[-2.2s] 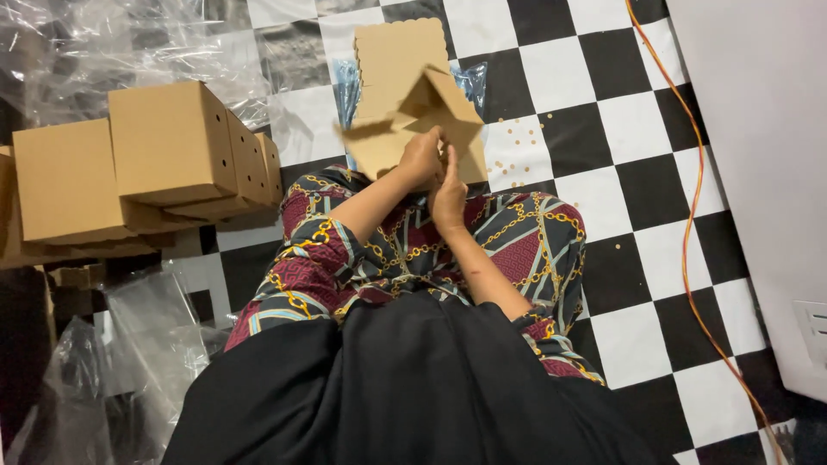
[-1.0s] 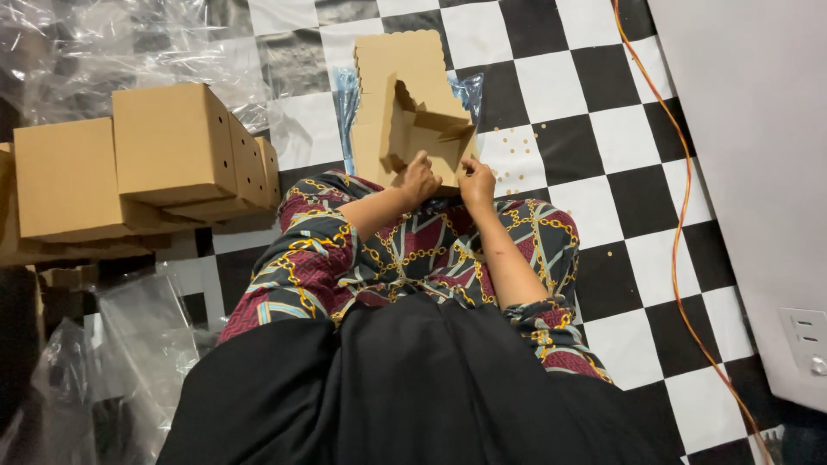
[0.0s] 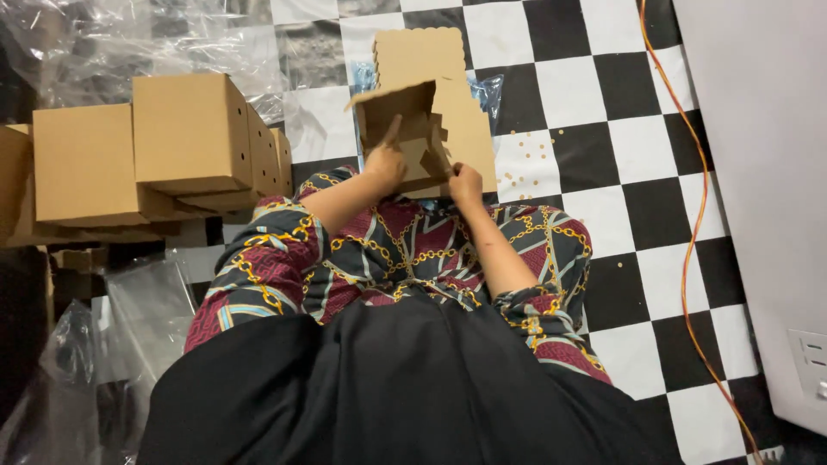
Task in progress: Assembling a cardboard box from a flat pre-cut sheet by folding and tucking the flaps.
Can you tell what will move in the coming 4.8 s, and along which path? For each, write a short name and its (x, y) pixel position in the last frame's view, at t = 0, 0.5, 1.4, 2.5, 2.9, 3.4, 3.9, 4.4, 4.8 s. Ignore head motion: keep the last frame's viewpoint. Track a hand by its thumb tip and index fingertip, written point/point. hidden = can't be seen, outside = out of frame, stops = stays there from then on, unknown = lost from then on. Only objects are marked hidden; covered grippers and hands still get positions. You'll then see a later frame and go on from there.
partly folded brown cardboard box: (403, 137) (398, 146) (402, 147) (395, 154) (395, 156) (396, 156) (399, 157) stops
left hand: (393, 178)/(387, 171) (431, 171)/(423, 173) (426, 169)/(428, 175) (424, 176)/(425, 181) (421, 171)/(420, 169) (425, 173)/(429, 173) (435, 179)/(429, 173) (435, 182)/(435, 173) (431, 183)/(424, 177)
right hand: (450, 172)/(449, 169) (438, 172)/(435, 175) (432, 180)/(438, 178) (428, 179)/(432, 181) (428, 179)/(432, 185) (429, 177)/(430, 180) (434, 181)/(435, 183) stops

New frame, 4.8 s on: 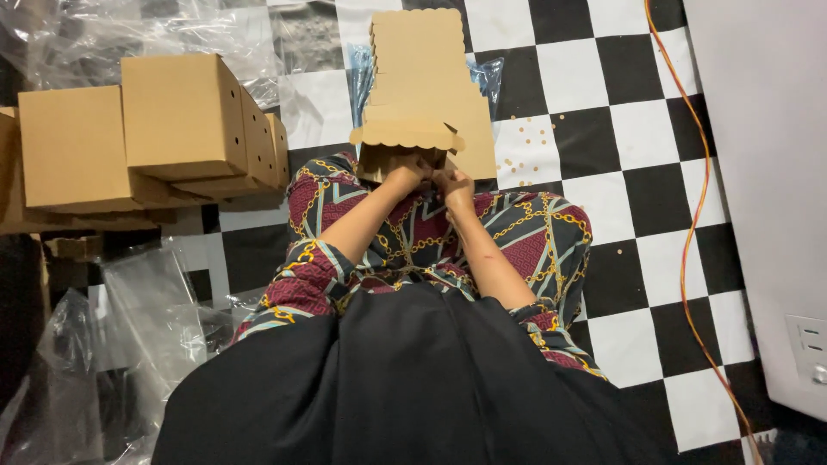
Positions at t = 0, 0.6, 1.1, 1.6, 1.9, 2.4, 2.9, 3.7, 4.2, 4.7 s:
partly folded brown cardboard box: (404, 147) (407, 157) (418, 159) (424, 163) (405, 157) (432, 156) (431, 191) (427, 234) (409, 237) (416, 241)
left hand: (433, 172)/(425, 166) (433, 175)/(429, 180) (430, 180)/(427, 188) (436, 174)/(438, 166) (445, 183)/(434, 178) (419, 201)/(426, 181) (416, 224)/(421, 228) (414, 228)/(424, 213) (421, 224)/(421, 211) (424, 230)/(424, 214)
right hand: (436, 173)/(437, 176) (439, 180)/(442, 184) (441, 175)/(446, 182) (459, 179)/(462, 183) (452, 180)/(437, 171) (444, 171)/(450, 176) (463, 189)/(464, 188) (461, 190)/(471, 195) (452, 243)/(451, 237) (446, 215)/(445, 191)

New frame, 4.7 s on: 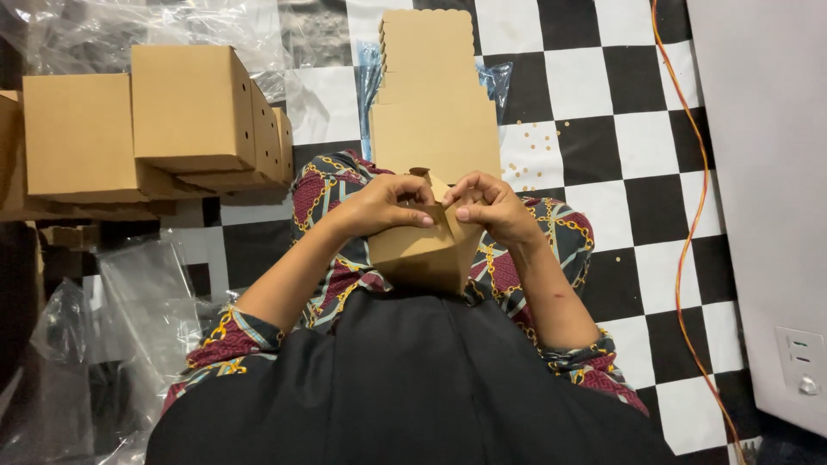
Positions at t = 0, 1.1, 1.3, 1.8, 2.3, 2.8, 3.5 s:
partly folded brown cardboard box: (425, 236) (418, 225) (426, 223) (417, 139) (408, 138) stops
left hand: (434, 226)/(434, 210) (440, 213)/(428, 195) (436, 175)/(439, 192) (449, 164)/(450, 160) (458, 162)/(457, 158) (455, 162)/(451, 160) (446, 160)/(446, 160)
right hand: (455, 212)/(454, 189) (442, 212)/(448, 194) (451, 214)/(455, 196) (462, 187)/(474, 155) (472, 160)/(496, 131) (470, 162)/(491, 134) (461, 165)/(476, 136)

